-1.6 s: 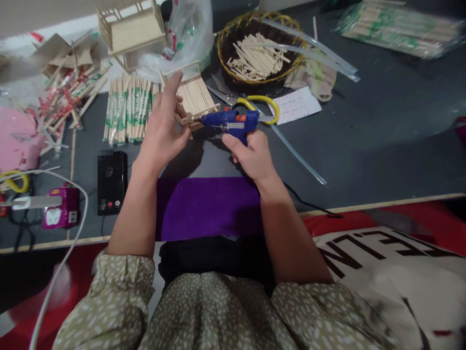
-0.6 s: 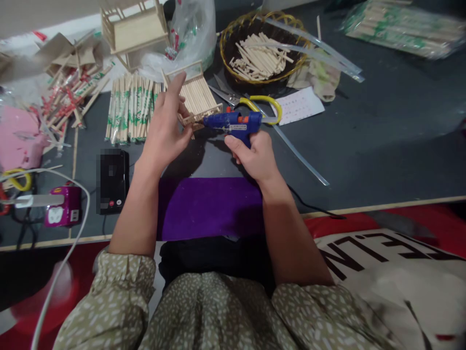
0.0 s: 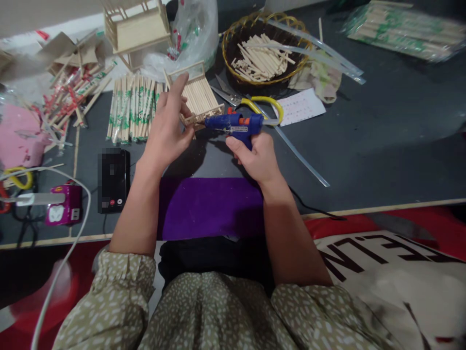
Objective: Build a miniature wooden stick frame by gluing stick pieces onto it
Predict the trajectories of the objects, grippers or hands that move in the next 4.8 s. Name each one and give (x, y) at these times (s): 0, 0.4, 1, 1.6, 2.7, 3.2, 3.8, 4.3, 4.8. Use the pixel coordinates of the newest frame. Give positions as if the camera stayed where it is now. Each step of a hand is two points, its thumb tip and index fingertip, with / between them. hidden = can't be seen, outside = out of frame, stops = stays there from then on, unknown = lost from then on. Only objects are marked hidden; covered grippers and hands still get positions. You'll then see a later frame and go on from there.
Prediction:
blue hot glue gun: (239, 125) (239, 125) (246, 122) (253, 117) (284, 121) (333, 90) (312, 120) stops
miniature wooden stick frame: (198, 97) (198, 97) (197, 98) (195, 99) (190, 104) (187, 103) (187, 103) (187, 103) (184, 99)
left hand: (200, 123)/(189, 75) (198, 123)/(189, 75) (199, 123)/(194, 75) (193, 125)/(195, 77) (180, 124)/(168, 71) (137, 103)/(130, 81) (161, 121)/(165, 99) (186, 139)/(178, 93) (184, 137)/(178, 94)

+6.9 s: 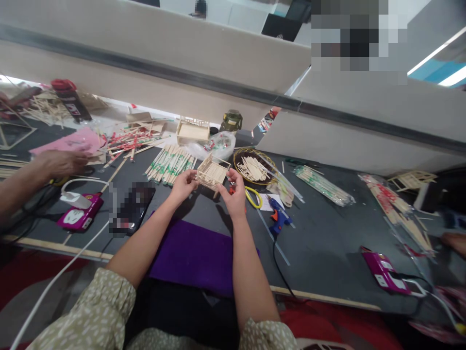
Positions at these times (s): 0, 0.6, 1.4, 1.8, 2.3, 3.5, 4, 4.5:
right hand: (218, 185)/(228, 171) (238, 170)/(239, 167) (233, 175)/(230, 177) (232, 174)/(231, 175) (233, 177)/(233, 178) (211, 179)/(209, 178) (205, 181)/(205, 178) (205, 181)/(204, 181)

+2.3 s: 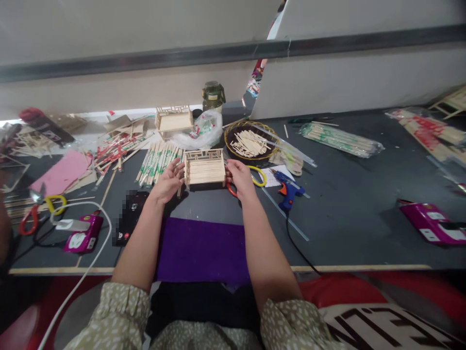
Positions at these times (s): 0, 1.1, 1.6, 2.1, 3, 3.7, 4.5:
left hand: (182, 185)/(181, 160) (183, 172)/(178, 173) (185, 173)/(177, 174) unknown
right hand: (225, 161)/(226, 162) (199, 171)/(198, 170) (195, 174)/(195, 171) (194, 175)/(194, 174) (266, 155)/(260, 164) (232, 161)/(231, 161) (223, 163)/(226, 159)

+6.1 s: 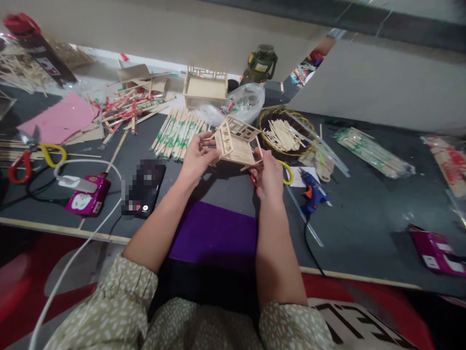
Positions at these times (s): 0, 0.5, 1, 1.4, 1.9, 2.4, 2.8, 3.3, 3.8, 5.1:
left hand: (220, 151)/(211, 136) (211, 151)/(206, 138) (208, 143)/(209, 137) (213, 150)/(212, 136) (222, 173)/(220, 157) (228, 160)/(228, 154) (227, 161)/(229, 156) (217, 165)/(223, 164) (206, 158)/(203, 138) (233, 151)/(224, 155)
right hand: (265, 147)/(255, 150) (256, 155)/(262, 153) (254, 165)/(253, 154) (253, 163)/(256, 160) (260, 155)/(258, 155) (257, 153)/(255, 152) (258, 152)/(254, 152) (259, 157)/(263, 148) (268, 148)/(263, 149) (259, 154)/(258, 154)

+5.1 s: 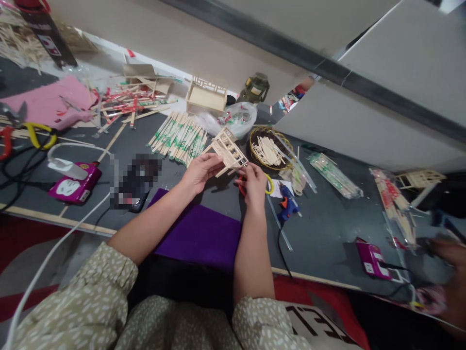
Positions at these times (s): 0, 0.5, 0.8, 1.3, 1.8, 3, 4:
miniature wooden stick frame: (228, 152) (233, 150) (238, 151) (239, 152) (242, 155) (232, 161) (228, 154)
left hand: (227, 157)/(218, 160) (237, 165)/(227, 165) (239, 169)/(230, 169) (238, 169)/(230, 168) (238, 173)/(232, 173) unknown
right hand: (248, 163)/(247, 163) (243, 161)/(244, 156) (244, 162)/(242, 162) (244, 162)/(242, 165) (247, 162)/(245, 160) (249, 159)/(248, 158) (237, 171)/(239, 164)

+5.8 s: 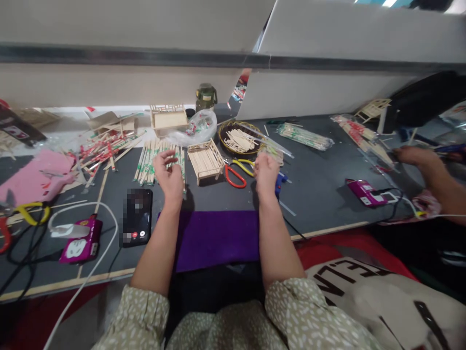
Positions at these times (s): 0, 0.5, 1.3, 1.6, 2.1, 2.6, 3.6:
scissors with red and yellow handles: (234, 167) (234, 168) (233, 167) (234, 168) (234, 168) (236, 169) (234, 178)
left hand: (177, 169)/(173, 155) (173, 168)/(169, 155) (170, 165)/(163, 154) (171, 165)/(165, 154) (172, 166)/(166, 154) (174, 165)/(166, 154) (173, 154)/(171, 156)

